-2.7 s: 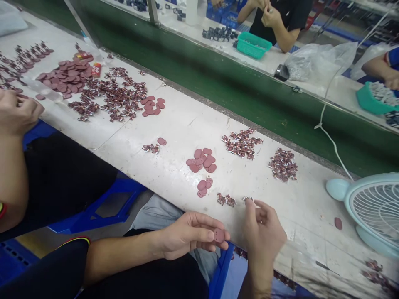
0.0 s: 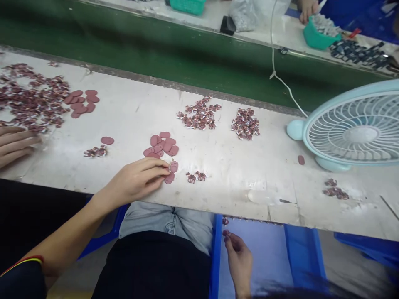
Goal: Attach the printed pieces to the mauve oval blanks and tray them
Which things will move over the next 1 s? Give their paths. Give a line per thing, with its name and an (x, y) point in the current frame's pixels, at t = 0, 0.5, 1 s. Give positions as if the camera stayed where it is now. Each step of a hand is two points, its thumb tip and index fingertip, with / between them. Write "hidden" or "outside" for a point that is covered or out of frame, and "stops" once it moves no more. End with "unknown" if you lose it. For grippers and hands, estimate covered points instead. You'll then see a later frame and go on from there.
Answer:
mauve oval blank: (166, 170) (156, 171) (146, 172)
left hand: (160, 176)/(169, 176) (150, 174)/(159, 174) (139, 173)/(145, 171)
right hand: (225, 234)/(226, 234) (217, 226)/(215, 228) (219, 226)/(216, 227)

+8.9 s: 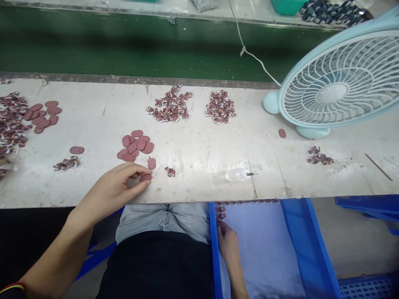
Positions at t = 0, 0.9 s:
left hand: (149, 178)/(148, 178) (157, 189)/(158, 182)
right hand: (214, 220)/(213, 222) (250, 208)/(223, 205)

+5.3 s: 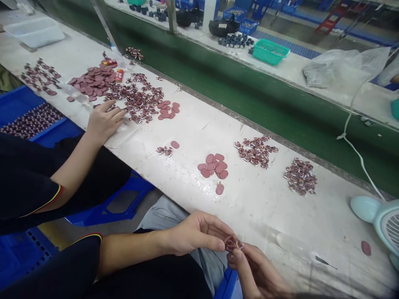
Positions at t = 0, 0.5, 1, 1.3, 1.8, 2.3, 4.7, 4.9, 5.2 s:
mauve oval blank: (230, 244) (234, 247) (238, 249) (241, 253) (241, 253) outside hidden hidden hidden
small printed piece: (235, 244) (237, 247) (242, 248) (246, 253) (246, 253) outside hidden hidden hidden
bunch of printed pieces: (300, 177) (300, 177) (300, 177) (300, 177) (300, 177) (300, 177) (296, 168) (292, 168) (284, 163)
left hand: (228, 254)/(232, 236) (234, 262)/(223, 250) (236, 244)/(234, 264) (246, 266)/(235, 262) (244, 268)/(232, 261) (236, 237)/(241, 241) unknown

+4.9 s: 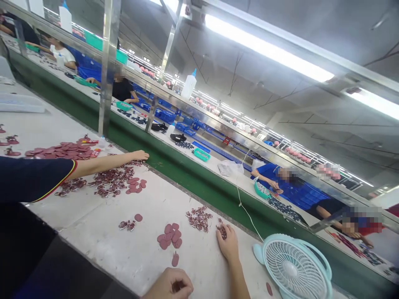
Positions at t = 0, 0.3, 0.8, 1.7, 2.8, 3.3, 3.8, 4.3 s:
bunch of printed pieces: (223, 231) (217, 227) (213, 251) (217, 248) (214, 254) (212, 250) (213, 253) (212, 254)
right hand: (216, 230)/(220, 225) (210, 227)/(214, 221) (207, 248)/(207, 245) (210, 244)/(213, 237) (209, 249)/(206, 247) (210, 248)/(205, 245) (210, 250)/(205, 246) (205, 251)/(205, 247)

